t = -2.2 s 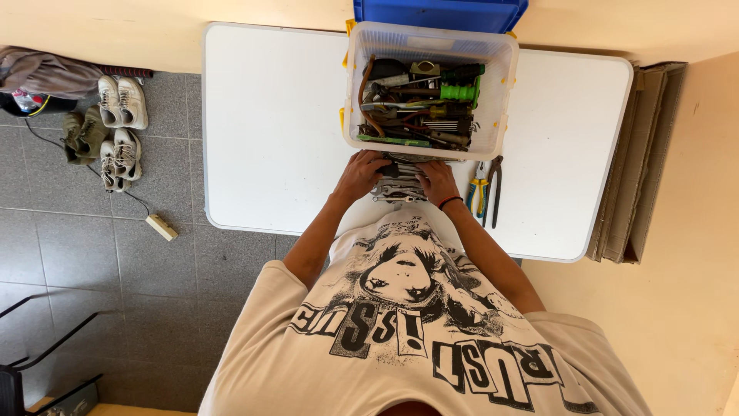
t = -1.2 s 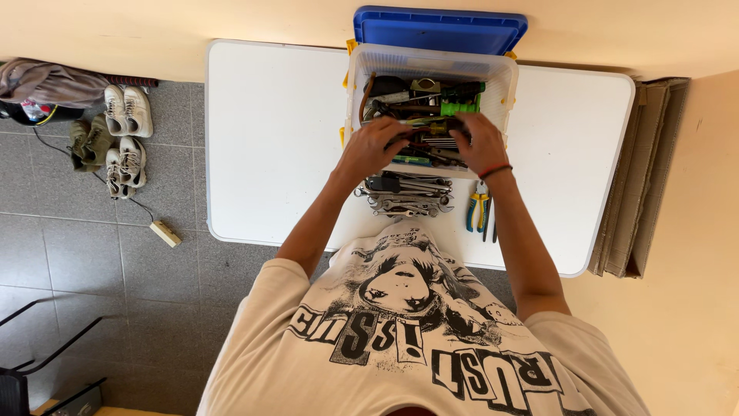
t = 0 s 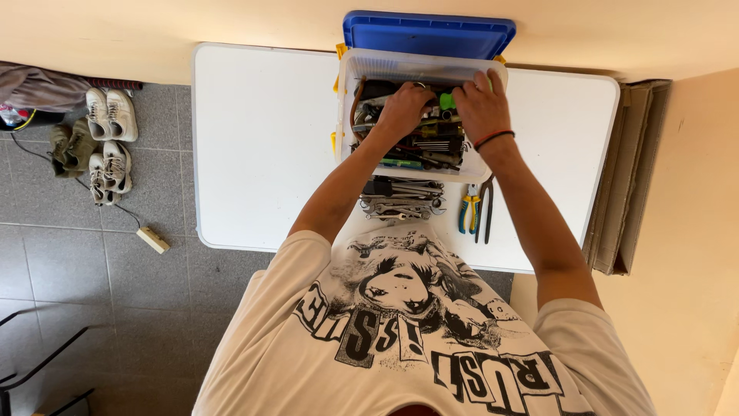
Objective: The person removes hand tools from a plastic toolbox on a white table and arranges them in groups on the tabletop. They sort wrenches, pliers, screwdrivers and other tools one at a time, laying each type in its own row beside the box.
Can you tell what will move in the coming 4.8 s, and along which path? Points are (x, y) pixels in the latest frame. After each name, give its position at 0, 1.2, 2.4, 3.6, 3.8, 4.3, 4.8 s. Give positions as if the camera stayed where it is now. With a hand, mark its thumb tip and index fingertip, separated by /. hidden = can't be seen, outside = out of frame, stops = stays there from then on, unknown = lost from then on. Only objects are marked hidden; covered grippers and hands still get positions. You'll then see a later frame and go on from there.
chisel with bright green grip: (442, 102) (318, 179) (335, 165) stops
green and black screwdriver: hidden hidden hidden (439, 93) (440, 93) (448, 86) (346, 145)
left hand: (429, 107)/(432, 94) (323, 198)/(322, 188) (332, 187)/(313, 169) (410, 119)/(413, 109) (407, 122)/(408, 111) (418, 102)/(426, 98) (343, 181)/(339, 158)
right hand: (463, 100)/(460, 94) (328, 220)/(326, 174) (344, 218)/(336, 192) (457, 88)/(461, 80) (462, 88)/(462, 81) (469, 101)/(483, 74) (365, 179)/(364, 131)

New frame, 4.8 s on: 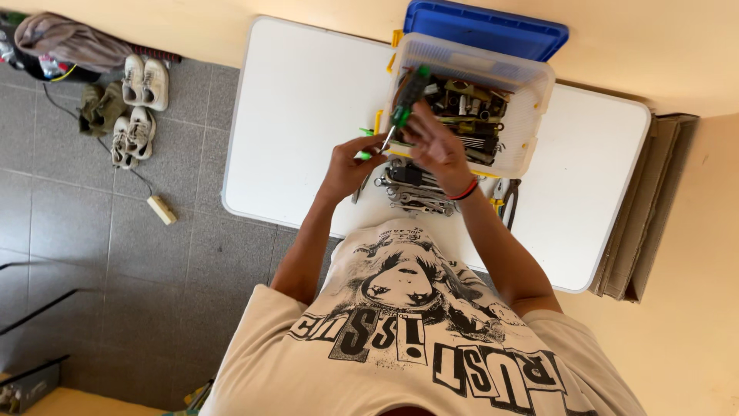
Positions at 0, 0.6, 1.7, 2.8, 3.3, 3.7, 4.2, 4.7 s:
green and black screwdriver: (396, 122) (348, 163) (363, 155) stops
dark rusty metal tool: hidden hidden hidden (460, 144) (463, 148) (470, 147) (467, 185) (453, 213)
left hand: (384, 158)/(385, 135) (347, 189)/(346, 173) (393, 159)/(393, 152) (432, 148)/(441, 138) (451, 157)/(457, 145) (467, 155)/(465, 148) (456, 188)/(456, 179) (443, 221)/(448, 211)
right hand: (412, 155)/(420, 108) (344, 200)/(346, 167) (411, 171)/(407, 161) (477, 166)/(480, 153) (479, 160)/(477, 157) (470, 164)/(473, 148) (469, 195)/(471, 182) (460, 220)/(462, 210)

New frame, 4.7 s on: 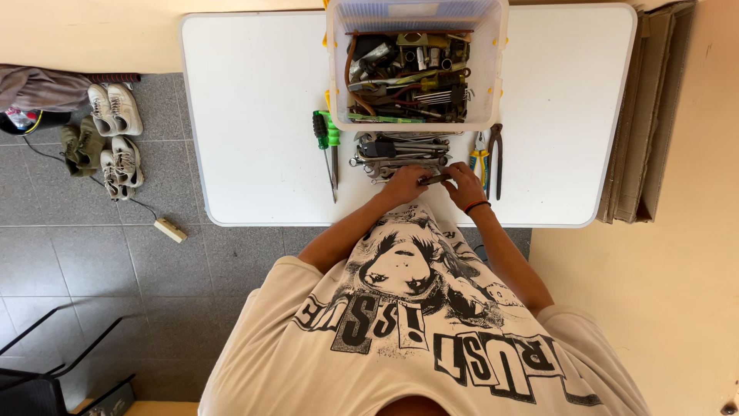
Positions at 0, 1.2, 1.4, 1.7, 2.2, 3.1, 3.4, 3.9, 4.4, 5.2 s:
dark rusty metal tool: (434, 179) (425, 150) (428, 160) (420, 164) (422, 161) hidden hidden hidden hidden hidden
hex key set in black holder: (440, 97) (440, 97) (440, 97) (440, 97) (440, 97) (430, 106) (432, 105) (432, 104) (422, 167) (421, 178)
left hand: (426, 190)/(429, 178) (408, 156)/(414, 148) (408, 164)/(414, 157) (399, 167)/(406, 162) (407, 170)/(412, 160) (423, 115)/(414, 106) (424, 112)/(416, 106) (414, 113)/(413, 106) (405, 175)/(406, 174) (398, 186)/(407, 181)
right hand: (443, 184)/(443, 174) (435, 156)/(438, 145) (436, 166)/(440, 157) (430, 170)/(433, 158) (423, 168)/(433, 156) (441, 112)/(434, 104) (438, 111)/(434, 103) (444, 104)/(449, 83) (445, 164)/(447, 149) (440, 179)/(444, 174)

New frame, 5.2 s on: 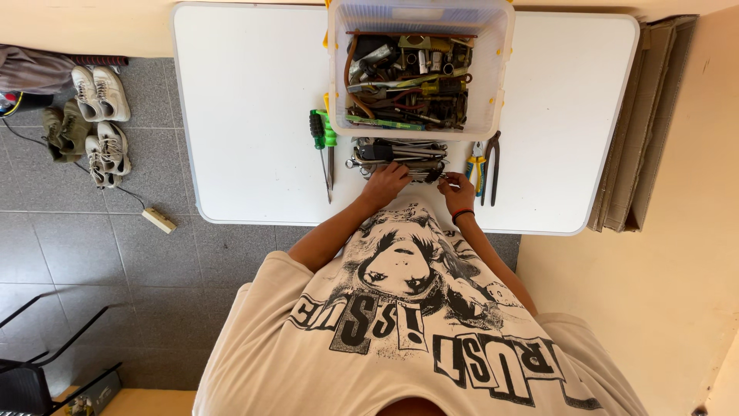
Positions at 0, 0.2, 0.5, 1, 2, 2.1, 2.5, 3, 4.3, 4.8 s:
yellow and black screwdriver: (428, 89) (428, 89) (428, 89) (428, 89) (431, 92) (432, 89) (427, 80) (348, 142) (306, 157) (305, 156)
left hand: (398, 184)/(408, 179) (395, 183)/(403, 179) (403, 186)/(409, 181) (415, 127)/(419, 116) (393, 100)/(402, 87) (398, 96)/(405, 86) (414, 86)/(415, 78) (340, 160)/(347, 149) (309, 171)/(305, 163) (303, 166)/(288, 154)
right hand: (441, 179)/(445, 173) (439, 182)/(445, 175) (446, 179)/(454, 173) (439, 126)/(442, 113) (448, 103)/(446, 82) (451, 99)/(449, 77) (446, 92)/(454, 57) (368, 123)/(370, 97) (338, 198)/(335, 178) (400, 146)/(399, 145)

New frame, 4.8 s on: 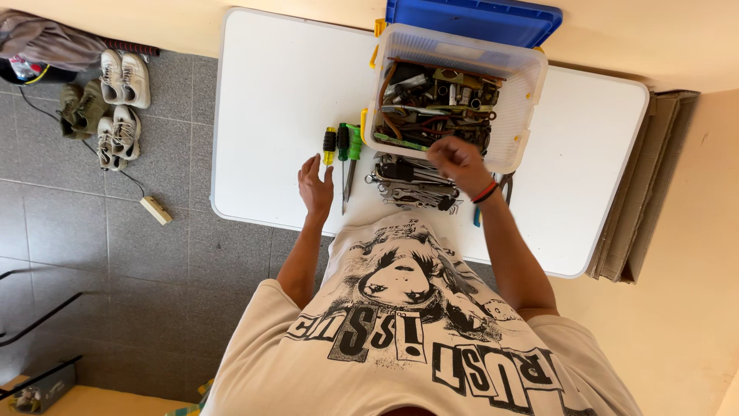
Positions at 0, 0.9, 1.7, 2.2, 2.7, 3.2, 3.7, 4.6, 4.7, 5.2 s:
yellow toothbrush: hidden (449, 109) (480, 83) (390, 129) (327, 164) (328, 164) stops
grey and white toothbrush: (413, 110) (413, 110) (413, 110) (413, 110) (413, 110) (413, 110) (413, 110) (418, 105) (418, 103) (430, 85)
left hand: (330, 167)/(318, 154) (437, 115)/(438, 109) (454, 104)/(454, 99) (381, 168)/(379, 158) (327, 190)/(324, 184) (327, 185)/(323, 178) (347, 169)/(345, 159) (403, 102)/(403, 96) (405, 98)/(406, 90) (423, 99)/(424, 80)
right hand: (433, 158)/(431, 156) (467, 117)/(459, 107) (466, 106)/(474, 79) (381, 153)/(395, 138) (328, 208)/(329, 176) (320, 205)/(326, 175) (374, 181)/(373, 165) (434, 111)/(430, 102) (433, 108)/(431, 100) (444, 105)/(446, 96)

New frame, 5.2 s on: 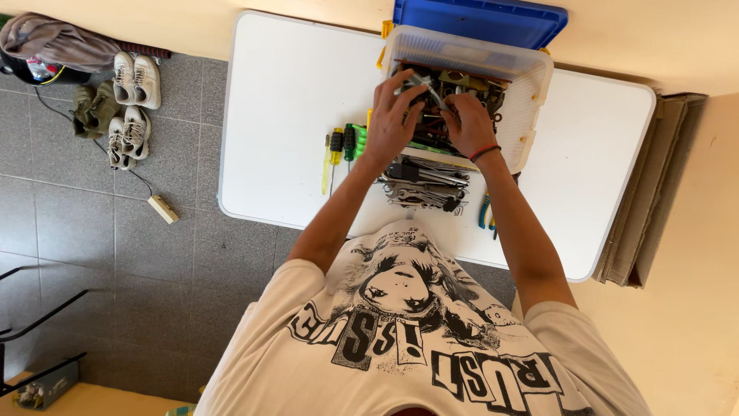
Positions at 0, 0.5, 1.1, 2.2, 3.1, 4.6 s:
grey and white toothbrush: (430, 91) (363, 138) (322, 164) (332, 167) stops
rusty needle-nose pliers: hidden hidden hidden hidden (444, 125) (522, 213)
left hand: (421, 105)/(422, 86) (364, 159)/(366, 147) (317, 176)/(317, 171) (420, 158)/(422, 153) (430, 142)/(431, 132) (511, 243)/(518, 214)
right hand: (444, 111)/(447, 103) (368, 165)/(365, 151) (311, 210)/(315, 182) (442, 140)/(448, 125) (458, 149)/(456, 124) (515, 226)/(526, 225)

